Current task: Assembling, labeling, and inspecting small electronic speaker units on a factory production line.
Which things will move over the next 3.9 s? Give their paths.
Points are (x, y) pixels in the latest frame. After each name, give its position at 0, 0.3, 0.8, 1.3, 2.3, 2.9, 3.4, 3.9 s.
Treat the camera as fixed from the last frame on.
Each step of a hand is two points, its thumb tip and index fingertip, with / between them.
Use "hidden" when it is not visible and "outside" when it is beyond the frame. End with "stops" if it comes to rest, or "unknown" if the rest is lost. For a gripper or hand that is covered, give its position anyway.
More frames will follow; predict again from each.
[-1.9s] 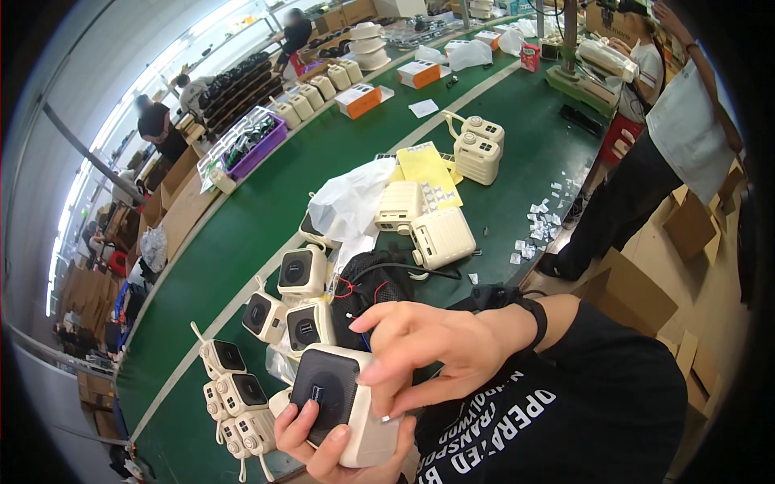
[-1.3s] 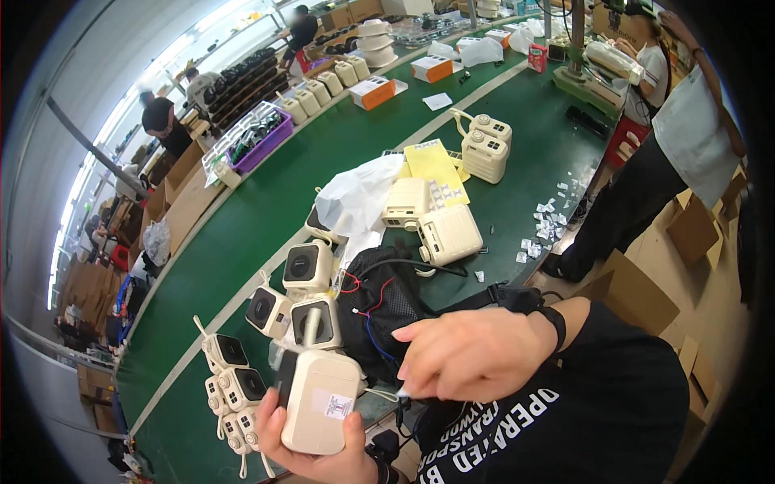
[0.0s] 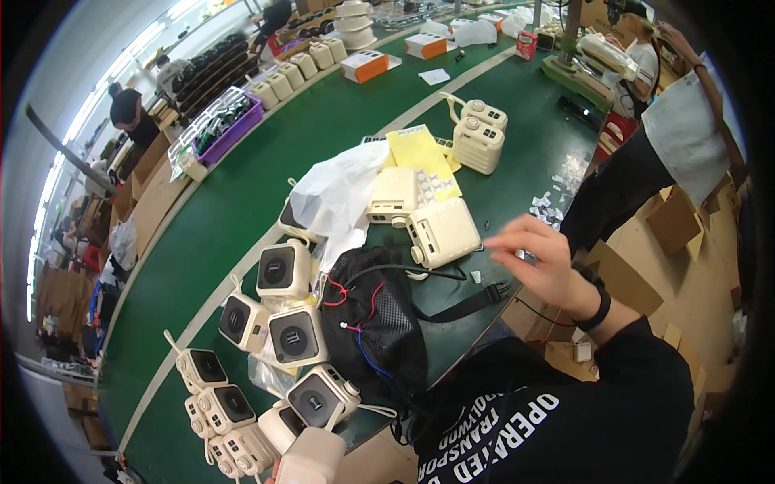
cream speaker with black grille: hidden hidden hidden (311, 429) hidden (298, 404) hidden hidden
white plastic bag: (337, 191) (337, 191) (334, 179) (348, 120) stops
right hand: (499, 254)/(493, 243) (503, 231)/(496, 223) (336, 213)/(318, 212) (350, 258)/(353, 254) (382, 162)/(385, 157) (348, 248)/(351, 235) (349, 300)/(348, 289) (451, 168)/(450, 170)

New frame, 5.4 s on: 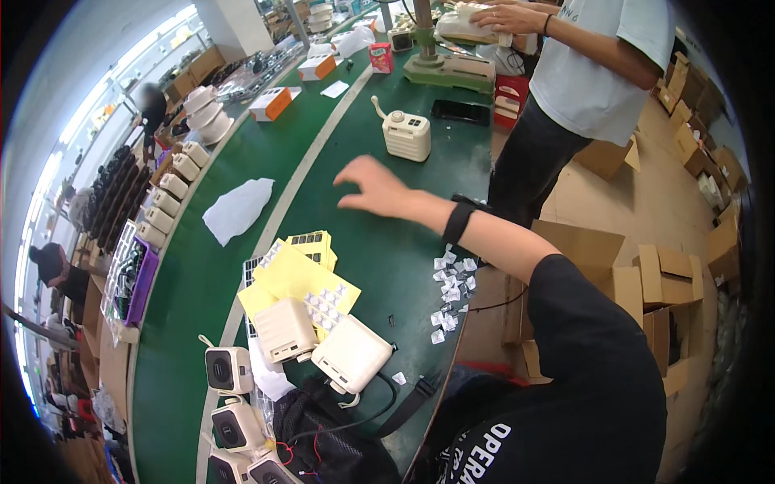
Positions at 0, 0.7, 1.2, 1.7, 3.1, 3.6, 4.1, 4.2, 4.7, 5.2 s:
small black label: hidden (316, 238) (299, 246) (352, 465) outside outside outside outside outside outside
right hand: (345, 206)/(340, 183) (319, 242)/(319, 237) (304, 247)/(302, 244) (367, 458)/(341, 456) outside outside outside outside outside outside

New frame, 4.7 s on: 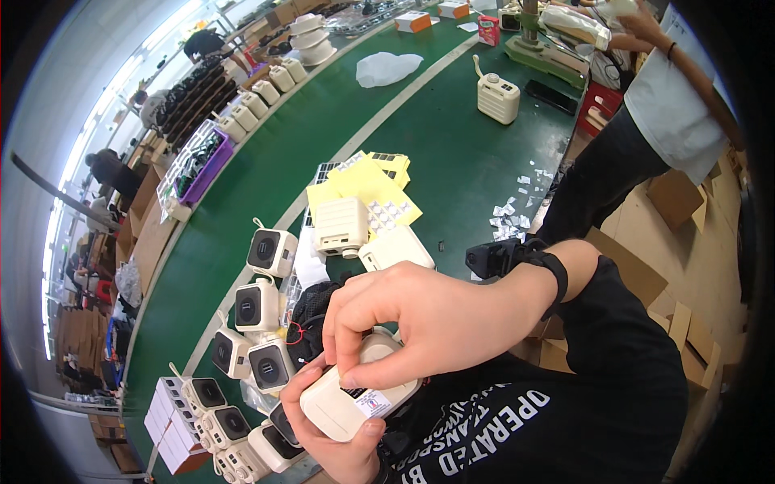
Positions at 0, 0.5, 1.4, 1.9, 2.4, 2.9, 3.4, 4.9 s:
cream speaker with black grille: (355, 393) (357, 390) (328, 359) (294, 158) (266, 262) (307, 391) (307, 384) (316, 364)
small black label: (354, 391) (357, 393) hidden hidden (270, 239) hidden hidden hidden
left hand: (377, 413)/(308, 364) (386, 415)/(309, 366) (372, 395)/(305, 373) (252, 459)/(220, 448) (262, 419)/(226, 399) (337, 436)/(225, 384) (263, 406)/(286, 340) (301, 414)/(286, 362)
right hand: (358, 380)/(362, 370) (352, 353)/(321, 330) (300, 319)/(307, 332) (283, 153)/(308, 136) (279, 234)/(248, 282) (356, 407)/(295, 350) (376, 420)/(305, 307) (385, 436)/(350, 416)

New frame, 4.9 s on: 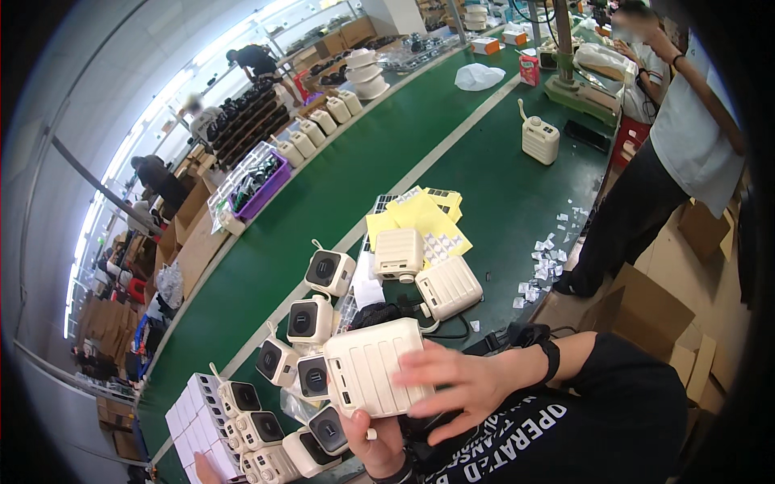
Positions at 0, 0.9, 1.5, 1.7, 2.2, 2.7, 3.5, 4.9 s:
cream speaker with black grille: (377, 368) (347, 177) (420, 118) stops
cream speaker with black grille: (398, 253) (398, 253) (394, 252) (396, 252) (401, 234) (527, 140) (546, 138) (546, 138)
cream speaker with black grille: (448, 287) (448, 287) (448, 287) (448, 287) (448, 287) (448, 287) (445, 285) (363, 359)
left hand: (354, 414)/(340, 370) (302, 418)/(278, 394) (307, 419)/(290, 391) (320, 425)/(295, 396) (322, 439)/(299, 411) (322, 430)/(307, 402) (341, 414)/(323, 390) (304, 369)/(337, 336)
right hand: (431, 437)/(410, 409) (351, 191)/(367, 160) (404, 284)/(383, 232) (404, 281)/(384, 224) (413, 266)/(405, 209) (537, 122)/(529, 133) (454, 320)/(433, 264) (435, 369)/(418, 329)

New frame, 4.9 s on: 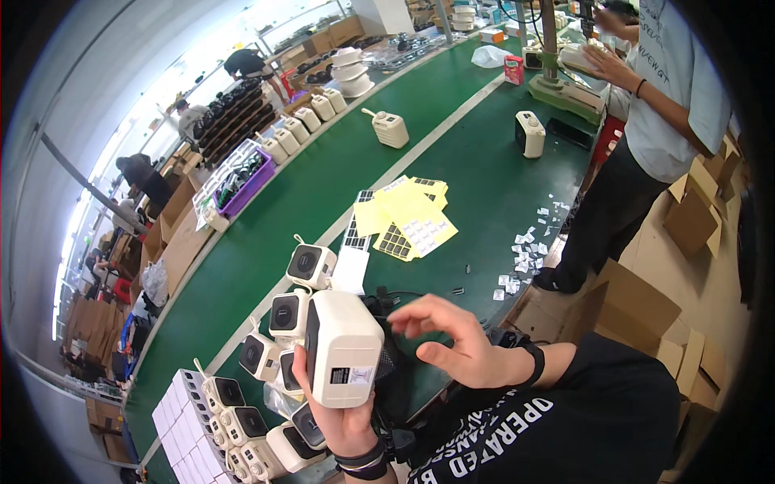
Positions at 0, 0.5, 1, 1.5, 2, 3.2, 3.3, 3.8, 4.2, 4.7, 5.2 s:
cream speaker with black grille: (344, 348) (376, 339) (364, 352) (369, 354) (347, 351) (328, 207) (326, 200) (337, 167) stops
cream speaker with black grille: (311, 266) (311, 266) (311, 266) (311, 266) (311, 266) (311, 266) (311, 266) (311, 266) (313, 262) (307, 236) (327, 392)
left hand: (286, 360)/(318, 327) (318, 349)/(346, 314) (330, 399)/(335, 338) (344, 397)/(338, 344) (315, 385)/(326, 339) (285, 422)/(276, 390) (281, 427)/(274, 396) (277, 437)/(274, 408) (288, 439)/(279, 411) (281, 444)/(271, 419) (375, 431)/(300, 398)
right hand: (414, 356)/(397, 317) (385, 383)/(383, 276) (398, 397)/(397, 279) (391, 287)/(371, 303) (374, 347)/(349, 301) (323, 231)/(336, 212) (324, 217)/(338, 195) (300, 276)/(318, 239) (314, 281)/(325, 244) (316, 248)/(325, 215) (376, 425)/(353, 332)

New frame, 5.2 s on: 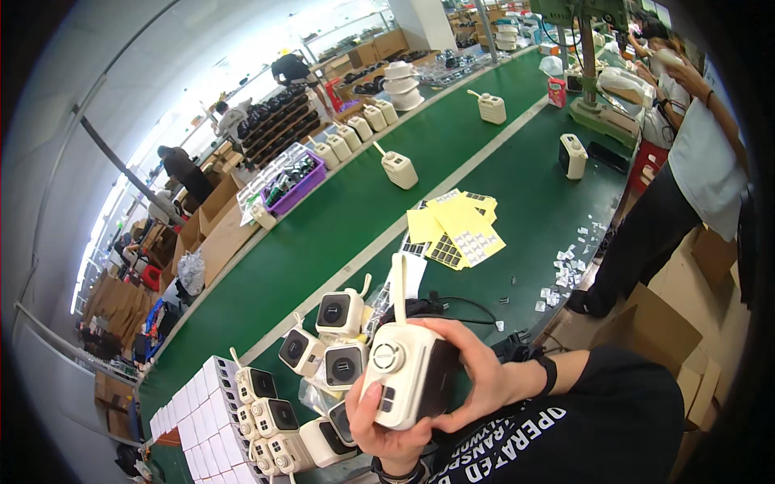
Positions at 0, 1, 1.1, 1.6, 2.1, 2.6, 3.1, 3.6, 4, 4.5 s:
cream speaker with black grille: (409, 375) (389, 364) (384, 366) (372, 369) (376, 367) (368, 368) (374, 370) (375, 368) (389, 373) (373, 382)
left hand: (436, 422)/(364, 387) (335, 371)/(342, 348) (331, 374)/(339, 349) (334, 399)/(315, 373) (345, 403)/(314, 378) (332, 401)/(313, 374) (333, 388)/(324, 361) (336, 389)/(328, 362) (351, 415)/(327, 378) (414, 412)/(370, 386)
right hand: (431, 419)/(424, 325) (411, 418)/(400, 311) (408, 418)/(397, 314) (408, 388)/(401, 381) (407, 385)/(406, 380) (398, 386)/(388, 371) (390, 382)/(387, 372) (393, 380)/(387, 349) (396, 363)/(372, 315) (406, 360)/(396, 349)

